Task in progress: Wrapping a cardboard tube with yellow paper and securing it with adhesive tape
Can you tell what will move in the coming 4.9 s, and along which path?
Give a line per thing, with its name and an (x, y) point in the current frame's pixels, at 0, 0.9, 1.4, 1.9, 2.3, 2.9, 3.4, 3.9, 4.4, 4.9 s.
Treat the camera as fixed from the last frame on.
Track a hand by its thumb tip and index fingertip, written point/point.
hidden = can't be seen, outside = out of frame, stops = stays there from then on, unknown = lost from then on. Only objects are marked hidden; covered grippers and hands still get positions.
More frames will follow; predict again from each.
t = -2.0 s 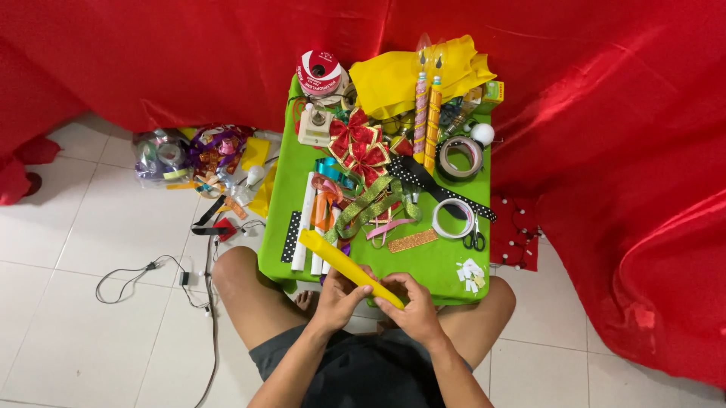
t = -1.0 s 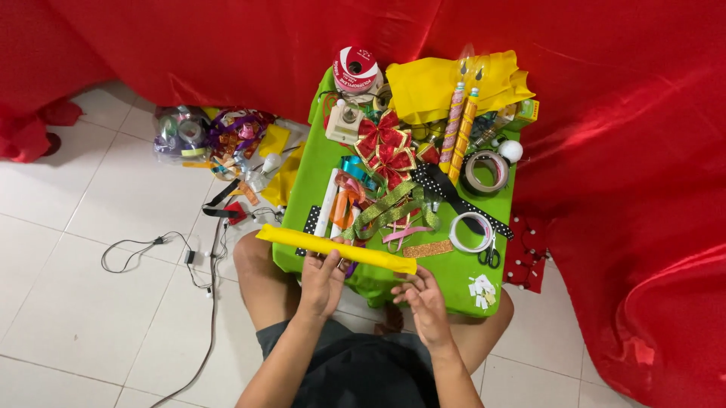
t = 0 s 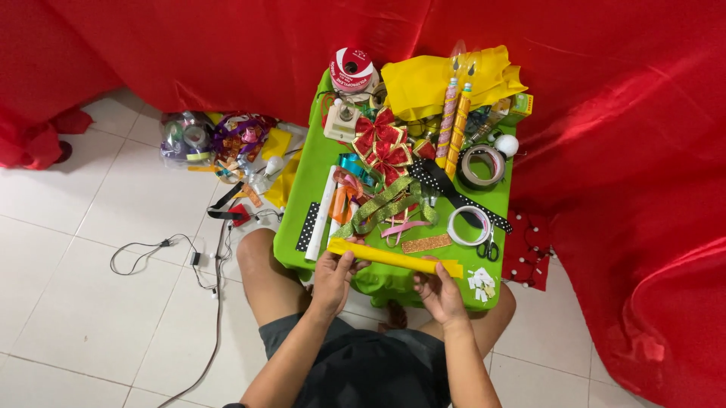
yellow wrapped tube: (396, 258) (389, 270) (396, 263) (399, 268) (396, 266) (397, 271) (398, 272) (394, 273) (393, 272) (399, 272)
left hand: (349, 250)/(353, 237) (353, 235)/(346, 223) (368, 235)/(357, 226) (367, 234)/(366, 236) (362, 227)/(352, 219) (364, 235)/(359, 231) (367, 240)/(365, 232) (370, 241)/(358, 235) (370, 244)/(358, 235) (375, 252)/(375, 245)
right hand: (442, 264)/(426, 260) (391, 287)/(376, 272) (396, 280)/(383, 263) (399, 284)/(385, 268) (397, 285)/(384, 268) (397, 286)/(383, 266) (397, 285)/(383, 267) (391, 288)/(381, 266) (392, 288)/(383, 266) (400, 289)/(387, 270)

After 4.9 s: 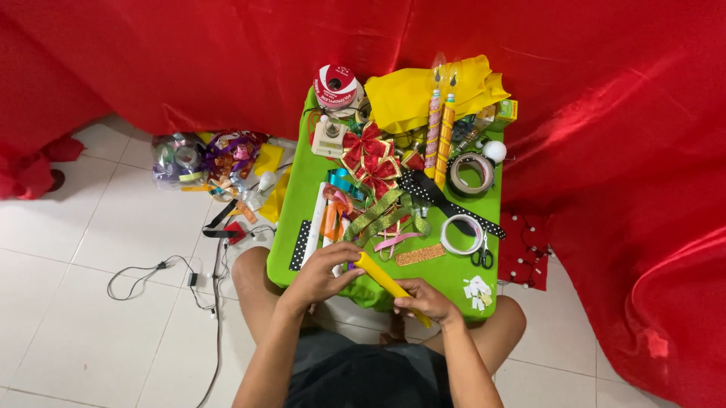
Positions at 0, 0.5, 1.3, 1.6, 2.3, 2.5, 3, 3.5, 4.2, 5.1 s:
yellow wrapped tube: (392, 287) (383, 290) (386, 294) (386, 293) (391, 292) (392, 290) (393, 293) (411, 271) (423, 277) (431, 275)
left hand: (365, 270)/(365, 263) (360, 270)/(344, 262) (352, 280)/(348, 266) (351, 275)/(347, 271) (353, 276)/(356, 270) (356, 276)/(356, 265) (360, 281)/(355, 274) (352, 269)/(338, 260) (367, 294)/(363, 294) (362, 300)/(367, 298)
right hand: (396, 303)/(382, 284) (386, 306)/(375, 285) (388, 309)/(376, 287) (388, 307)/(375, 285) (397, 302)/(382, 292) (396, 300)/(381, 292) (403, 295)/(382, 294) (432, 286)/(409, 269) (427, 268)/(404, 267) (429, 268)/(405, 271)

